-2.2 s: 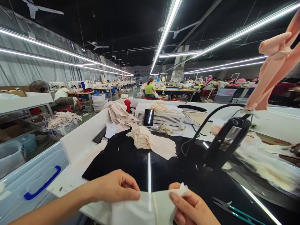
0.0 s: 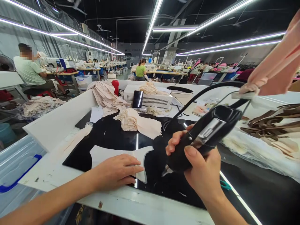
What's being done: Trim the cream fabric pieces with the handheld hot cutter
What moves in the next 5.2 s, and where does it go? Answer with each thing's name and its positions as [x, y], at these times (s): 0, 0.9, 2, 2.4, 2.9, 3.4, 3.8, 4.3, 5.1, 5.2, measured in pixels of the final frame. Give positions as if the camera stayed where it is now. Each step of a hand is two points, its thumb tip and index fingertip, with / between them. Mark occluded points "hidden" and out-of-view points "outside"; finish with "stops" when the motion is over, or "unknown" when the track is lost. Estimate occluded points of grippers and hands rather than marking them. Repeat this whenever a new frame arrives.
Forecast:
black handheld hot cutter: [202, 139] [200, 155] [191, 146] [187, 148] stops
left hand: [135, 181]/[143, 170] [141, 177]/[139, 183] [139, 175]/[143, 179] [139, 175]/[143, 180] [142, 175]/[143, 177] [141, 176]/[144, 181] [141, 184]/[144, 179] stops
right hand: [181, 142]/[185, 131] [185, 156]/[184, 143] [172, 149]/[176, 136] [167, 151]/[173, 139] [166, 154]/[173, 141] [166, 153]/[173, 140] [165, 152]/[173, 140] [166, 152]/[173, 140] [164, 148]/[171, 141] [166, 148]/[173, 140]

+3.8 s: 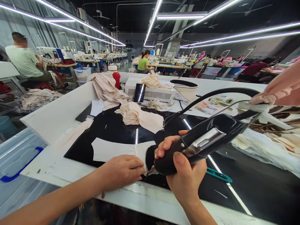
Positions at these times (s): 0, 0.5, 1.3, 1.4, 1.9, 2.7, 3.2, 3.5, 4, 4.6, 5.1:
black handheld hot cutter: [197, 144] [196, 144] [194, 143] [197, 143] [192, 144] [205, 128] [197, 128] [197, 127] [196, 128] [201, 130] [200, 131]
cream fabric piece: [123, 151] [123, 151] [123, 151] [123, 151] [122, 152] [120, 159] stops
left hand: [143, 177]/[146, 172] [142, 176]/[145, 172] [142, 176]/[146, 174] [142, 176]/[146, 173] [142, 176]/[146, 172] [149, 168]/[151, 166] [152, 167]/[156, 159] [151, 166]/[155, 159] [151, 166]/[155, 160] [150, 165]/[155, 160] [150, 163]/[154, 159]
right hand: [171, 146]/[179, 134] [173, 147]/[180, 134] [170, 143]/[178, 136] [173, 143]/[180, 135] [168, 144]/[176, 137] [185, 125]/[192, 124] [179, 126]/[185, 127] [179, 126]/[185, 126] [179, 126]/[184, 126] [182, 128]/[188, 129] [180, 130]/[186, 130]

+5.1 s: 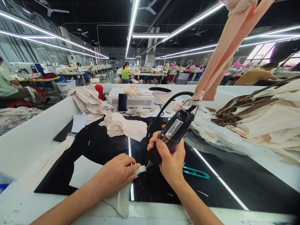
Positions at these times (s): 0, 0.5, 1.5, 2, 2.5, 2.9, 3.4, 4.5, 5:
black handheld hot cutter: [171, 136] [172, 136] [167, 131] [169, 134] [169, 137] [170, 136] [174, 143] [173, 152] [168, 141]
cream fabric piece: [105, 178] [105, 177] [108, 176] [106, 176] [105, 176] [106, 176] [109, 176] [109, 171] [109, 171]
left hand: [137, 174]/[141, 168] [133, 176]/[135, 174] [133, 177]/[135, 175] [133, 175]/[136, 175] [133, 175]/[136, 175] [132, 175]/[136, 174] [118, 178]/[133, 173] [134, 210]/[136, 181] [137, 214]/[137, 181]
right hand: [155, 137]/[160, 136] [156, 137]/[163, 133] [151, 132]/[159, 125] [154, 134]/[161, 127] [153, 136]/[160, 128] [155, 136]/[161, 128] [155, 144]/[165, 136] [151, 155]/[162, 147] [150, 142]/[158, 140]

